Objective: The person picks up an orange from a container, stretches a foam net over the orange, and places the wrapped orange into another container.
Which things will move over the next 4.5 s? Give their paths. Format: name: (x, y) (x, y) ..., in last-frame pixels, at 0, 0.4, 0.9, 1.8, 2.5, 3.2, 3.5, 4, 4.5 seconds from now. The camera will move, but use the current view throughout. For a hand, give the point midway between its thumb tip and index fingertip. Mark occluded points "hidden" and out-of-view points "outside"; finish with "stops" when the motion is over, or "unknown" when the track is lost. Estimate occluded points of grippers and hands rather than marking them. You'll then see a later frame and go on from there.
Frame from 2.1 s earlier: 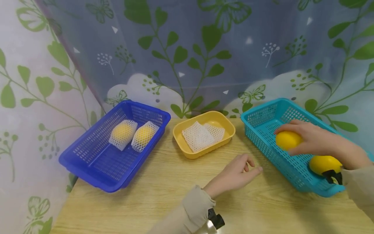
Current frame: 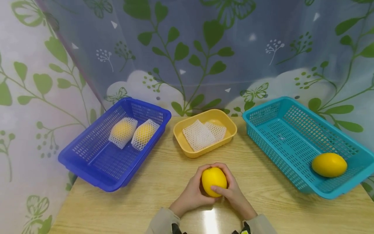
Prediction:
white foam net: (199, 135) (199, 135) (199, 135) (199, 135) (199, 135) (196, 136) (196, 136) (197, 133) (204, 123)
right hand: (210, 172) (209, 173) (210, 177) (215, 159) (205, 133) (205, 137) (205, 134) (206, 132) (212, 125)

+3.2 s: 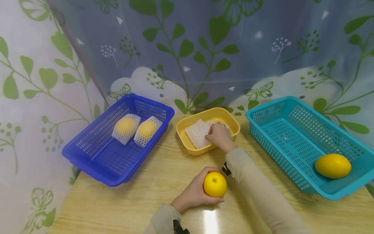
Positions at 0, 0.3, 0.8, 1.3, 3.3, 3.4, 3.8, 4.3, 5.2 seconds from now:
white foam net: (199, 134) (199, 133) (200, 131) (207, 120) (212, 161) (206, 162) (210, 174) (219, 174) (208, 167)
left hand: (219, 182) (219, 182) (219, 182) (219, 180) (202, 155) unknown
right hand: (208, 135) (208, 132) (209, 130) (215, 123) (217, 158) (216, 162) (210, 172) (212, 160) (216, 153)

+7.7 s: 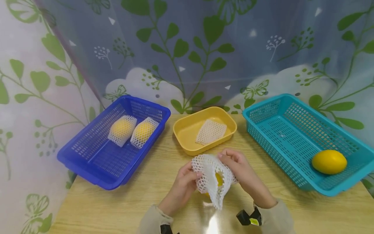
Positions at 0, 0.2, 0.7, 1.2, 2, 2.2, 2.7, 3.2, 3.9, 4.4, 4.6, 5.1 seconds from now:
yellow-orange citrus fruit: (213, 184) (213, 184) (213, 184) (213, 184) (213, 184) (213, 184) (214, 181) (214, 181) (209, 175) (209, 174) (208, 173) (205, 170)
white foam net: (213, 177) (211, 177) (212, 177) (210, 180) (211, 182) (211, 183) (213, 182) (213, 182) (209, 178) (209, 177) (209, 176) (205, 173)
left hand: (204, 166) (203, 167) (199, 166) (200, 168) (198, 168) (196, 166) (211, 172) (214, 180) (210, 174) (210, 173) (210, 172) (205, 170)
right hand: (217, 158) (218, 157) (224, 158) (219, 162) (218, 166) (218, 165) (218, 166) (218, 166) (213, 164) stops

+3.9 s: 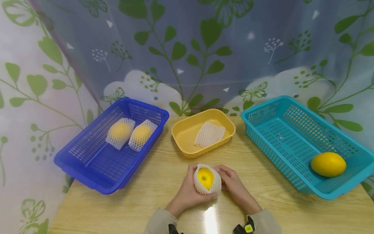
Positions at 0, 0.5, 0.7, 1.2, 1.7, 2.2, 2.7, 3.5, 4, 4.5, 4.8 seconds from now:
yellow-orange citrus fruit: (207, 180) (207, 179) (207, 179) (203, 176) (203, 176) (204, 177) (205, 176) (206, 175) (207, 174) stops
white foam net: (208, 181) (208, 180) (208, 179) (203, 176) (204, 176) (205, 177) (206, 177) (208, 174) stops
left hand: (209, 177) (209, 176) (209, 175) (204, 173) (205, 174) (206, 175) (206, 173) stops

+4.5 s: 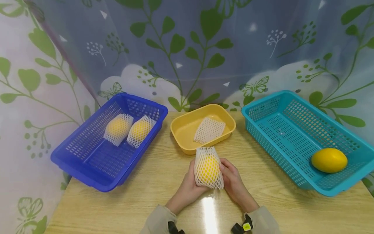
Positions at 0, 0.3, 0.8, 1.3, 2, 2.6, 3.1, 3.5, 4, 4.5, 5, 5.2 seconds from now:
yellow-orange citrus fruit: (207, 169) (207, 168) (206, 168) (205, 165) (208, 165) (206, 164) (200, 166) (198, 165) (184, 160) (125, 150) (98, 141) (92, 138)
white foam net: (208, 168) (208, 168) (208, 168) (206, 165) (208, 165) (207, 164) (201, 166) (199, 166) (185, 161) (127, 150) (100, 141) (94, 139)
left hand: (207, 166) (208, 167) (205, 166) (202, 165) (201, 161) (198, 159) (200, 160) (196, 157) (180, 152) (130, 142) (105, 137) (101, 137)
right hand: (215, 160) (216, 160) (216, 160) (216, 160) (219, 159) (217, 162) (213, 165) (217, 164) (208, 165) (184, 155) (150, 152) (141, 154)

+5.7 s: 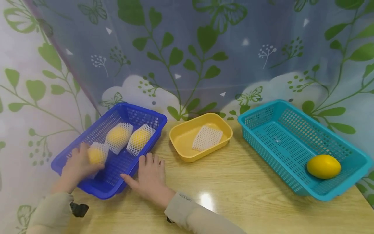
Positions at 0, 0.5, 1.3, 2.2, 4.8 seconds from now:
left hand: (101, 153) (103, 155) (106, 149) (159, 127) (260, 145)
right hand: (136, 165) (136, 166) (142, 163) (182, 148) unknown

